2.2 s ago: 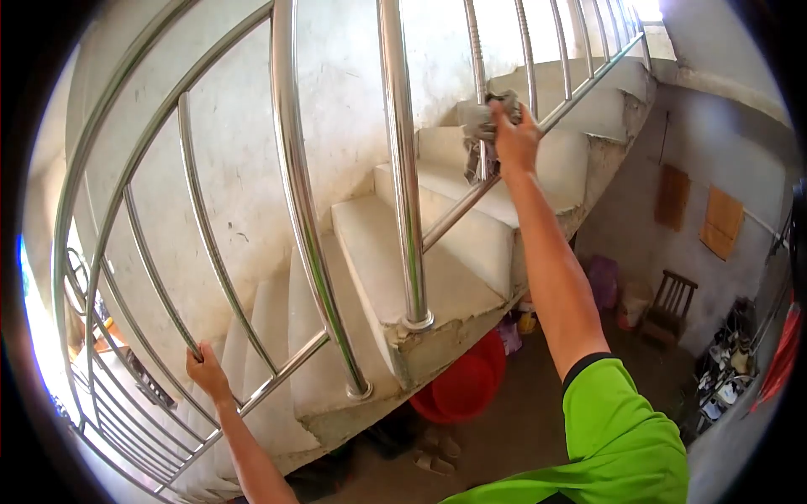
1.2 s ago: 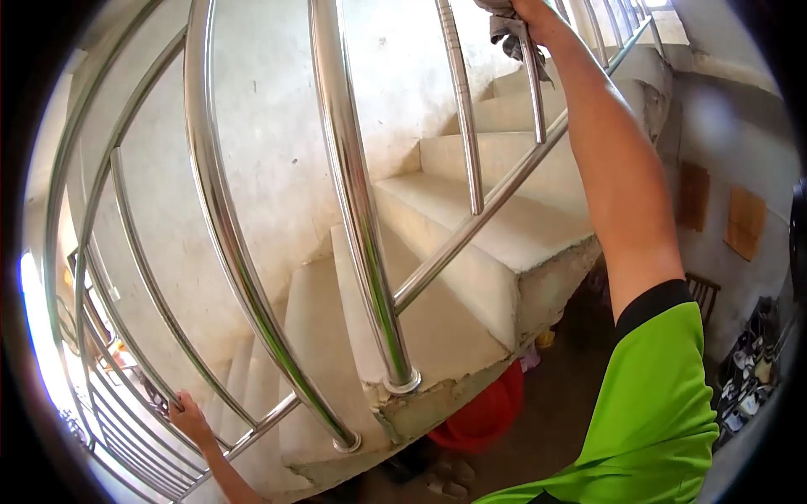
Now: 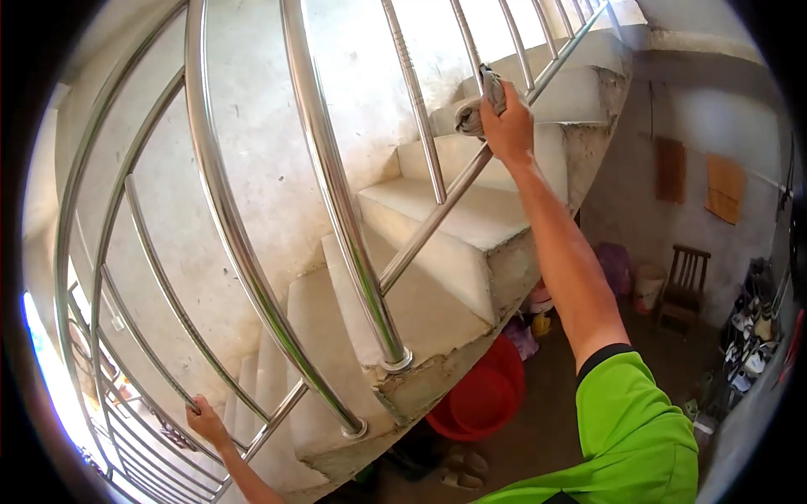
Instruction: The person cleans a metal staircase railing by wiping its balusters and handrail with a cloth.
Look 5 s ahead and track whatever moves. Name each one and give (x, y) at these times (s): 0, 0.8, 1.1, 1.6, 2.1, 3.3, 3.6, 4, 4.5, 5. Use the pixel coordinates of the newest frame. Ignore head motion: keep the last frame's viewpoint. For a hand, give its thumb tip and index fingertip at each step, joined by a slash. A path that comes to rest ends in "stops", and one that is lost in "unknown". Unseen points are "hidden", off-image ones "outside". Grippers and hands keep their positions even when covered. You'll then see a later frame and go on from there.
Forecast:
gray cleaning cloth: (482, 103) (515, 118) (489, 143) (427, 231) (396, 269) (252, 317) (290, 378) (238, 378) (195, 343) (221, 428)
left hand: (197, 396)/(202, 403) (197, 396)/(202, 404) (198, 395)/(203, 401) (201, 396)/(206, 402) (203, 401)/(206, 404) outside outside outside outside outside
right hand: (484, 93)/(499, 84) (524, 94)/(514, 98) (512, 116)/(497, 119) (453, 191)/(449, 186) (395, 263)/(399, 259) (240, 330)/(259, 313) (285, 386)/(297, 370) (231, 383)/(236, 369) (188, 356)/(193, 339) (213, 432)/(221, 422)

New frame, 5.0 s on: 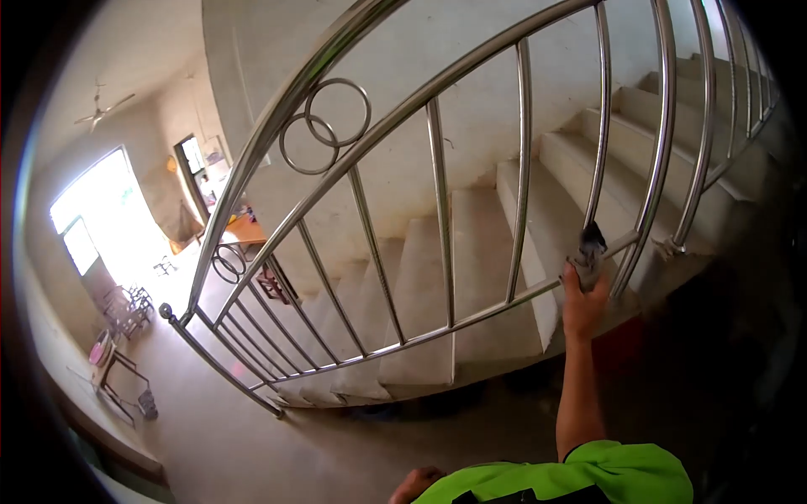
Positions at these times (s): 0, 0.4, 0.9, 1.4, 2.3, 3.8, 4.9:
gray cleaning cloth: (589, 255) (515, 122) (507, 145) (501, 220) (274, 290) (271, 135) (197, 253)
left hand: (442, 473)/(442, 474) (387, 478)/(388, 479) (368, 458)/(372, 458) (360, 424)/(363, 425) (264, 391)/(272, 376) (254, 116)/(280, 108) (194, 260)/(198, 239)
right hand: (572, 259)/(583, 249) (498, 119)/(520, 112) (494, 130)/(519, 127) (493, 214)/(513, 205) (266, 297)/(274, 292) (280, 57)/(315, 54) (285, 93)/(308, 85)

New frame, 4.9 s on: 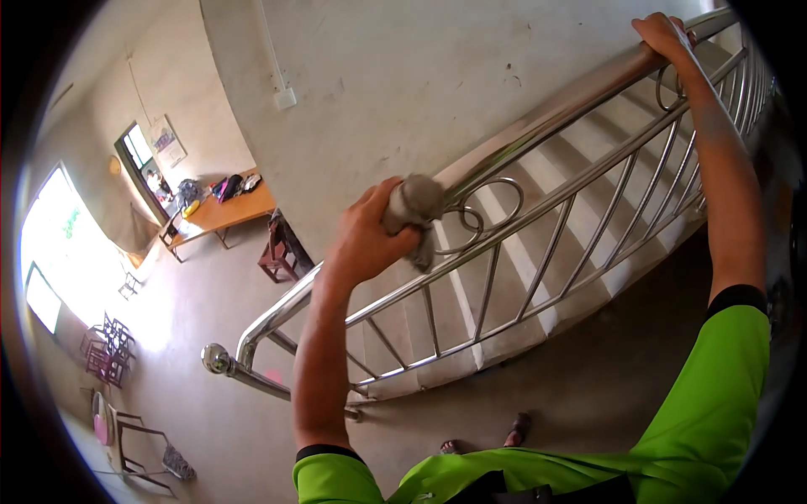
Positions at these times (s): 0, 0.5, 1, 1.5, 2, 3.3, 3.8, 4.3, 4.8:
gray cleaning cloth: (415, 210) (272, 331) (346, 290) (537, 178) (630, 115) (289, 320) (354, 287) (482, 204) (659, 185)
left hand: (413, 228)/(405, 182) (281, 332)/(266, 310) (350, 286)/(333, 257) (539, 158)/(529, 111) (640, 94)/(612, 57) (291, 324)/(278, 297) (352, 272)/(339, 244) (479, 186)/(469, 147) (643, 160)/(657, 134)

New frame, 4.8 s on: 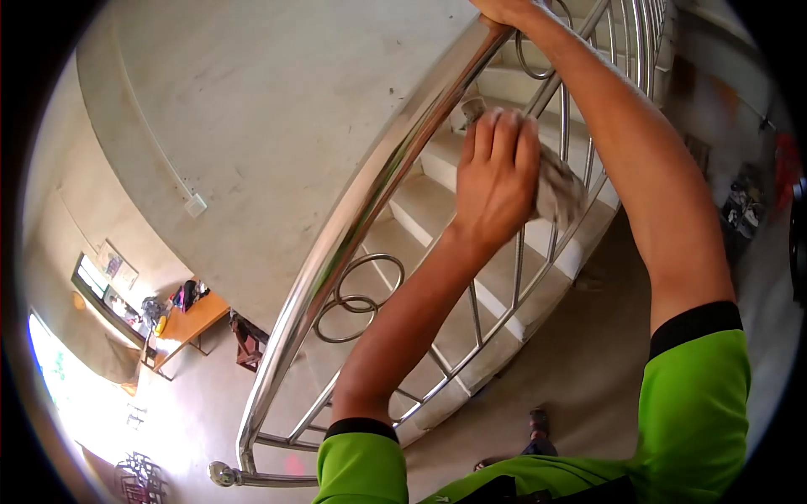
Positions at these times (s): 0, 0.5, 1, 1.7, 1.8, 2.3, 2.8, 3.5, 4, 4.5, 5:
gray cleaning cloth: (551, 183) (532, 180) (506, 172) (501, 234) (488, 251) (531, 385) (500, 372) (488, 313) (535, 186) (531, 235) (525, 233)
left hand: (520, 160)/(526, 121) (521, 157)/(500, 144) (509, 136)/(497, 136) (476, 228)/(467, 187) (470, 249)/(462, 206) (531, 385)/(528, 363) (471, 477)/(451, 453) (445, 495)/(450, 494) (446, 500)/(451, 495) outside outside
right hand: outside (519, 11)/(518, 27) (607, 434)/(611, 434) (625, 445)/(623, 444) (621, 451)/(619, 451) (574, 402)/(558, 409) (511, 360)/(507, 340) (485, 310)/(484, 301) (521, 201)/(524, 191) (525, 235)/(527, 227) (524, 228)/(521, 220)

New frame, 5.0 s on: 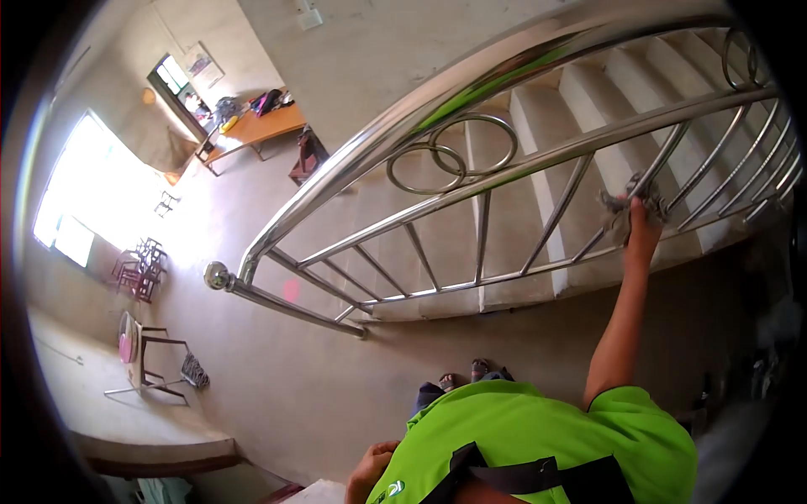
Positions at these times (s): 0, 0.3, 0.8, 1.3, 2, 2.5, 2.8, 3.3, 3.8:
gray cleaning cloth: (633, 204) (648, 217) (557, 244) (580, 210) (602, 256) (600, 298) (654, 249) (680, 248) (643, 243)
left hand: (400, 455)/(407, 447) (404, 455)/(410, 451) (414, 448)/(420, 448) (408, 447)/(415, 449) (390, 446)/(395, 449) (391, 428)/(396, 431) (426, 416)/(431, 420) (522, 400)/(524, 404) (524, 391)/(528, 396)
right hand: (636, 200)/(637, 190) (633, 208)/(644, 195) (546, 241)/(549, 236) (561, 211)/(569, 201) (591, 254)/(608, 253) (601, 290)/(611, 285) (652, 249)/(654, 248) (674, 247)/(674, 245) (636, 253)/(642, 248)

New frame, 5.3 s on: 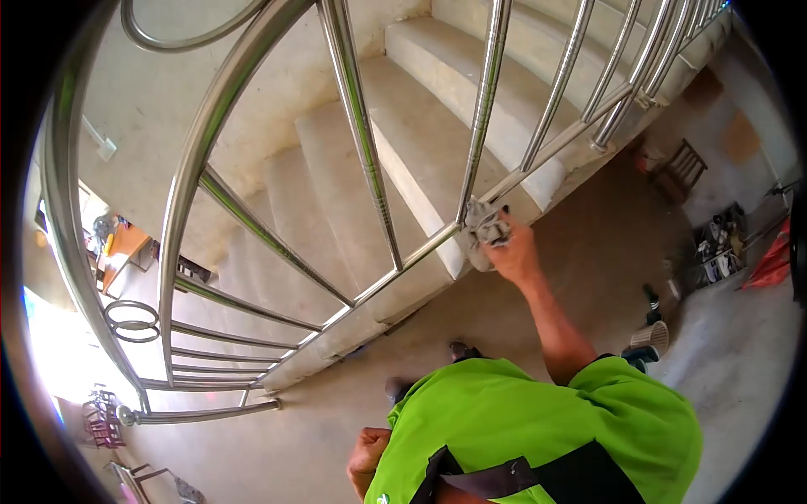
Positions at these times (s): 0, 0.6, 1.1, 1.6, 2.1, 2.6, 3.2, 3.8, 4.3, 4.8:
gray cleaning cloth: (484, 229) (478, 210) (498, 183) (514, 214) (481, 212) (450, 234) (409, 271) (406, 281) (378, 288) (374, 314)
left hand: (391, 436)/(394, 447) (367, 447)/(372, 457) (365, 449)/(374, 453) (365, 446)/(368, 456) (366, 445)/(363, 457) (363, 448)/(365, 459) (365, 451)/(368, 459) (364, 449)/(368, 458) (365, 458)/(364, 470) (366, 463)/(366, 474)
right hand: (484, 238)/(491, 211) (470, 221)/(476, 212) (487, 192)/(499, 181) (506, 219)/(514, 203) (472, 225)/(485, 203) (443, 250)/(450, 228) (408, 275)/(409, 253) (407, 296)/(412, 262) (384, 305)/(381, 278) (381, 321)/(378, 304)

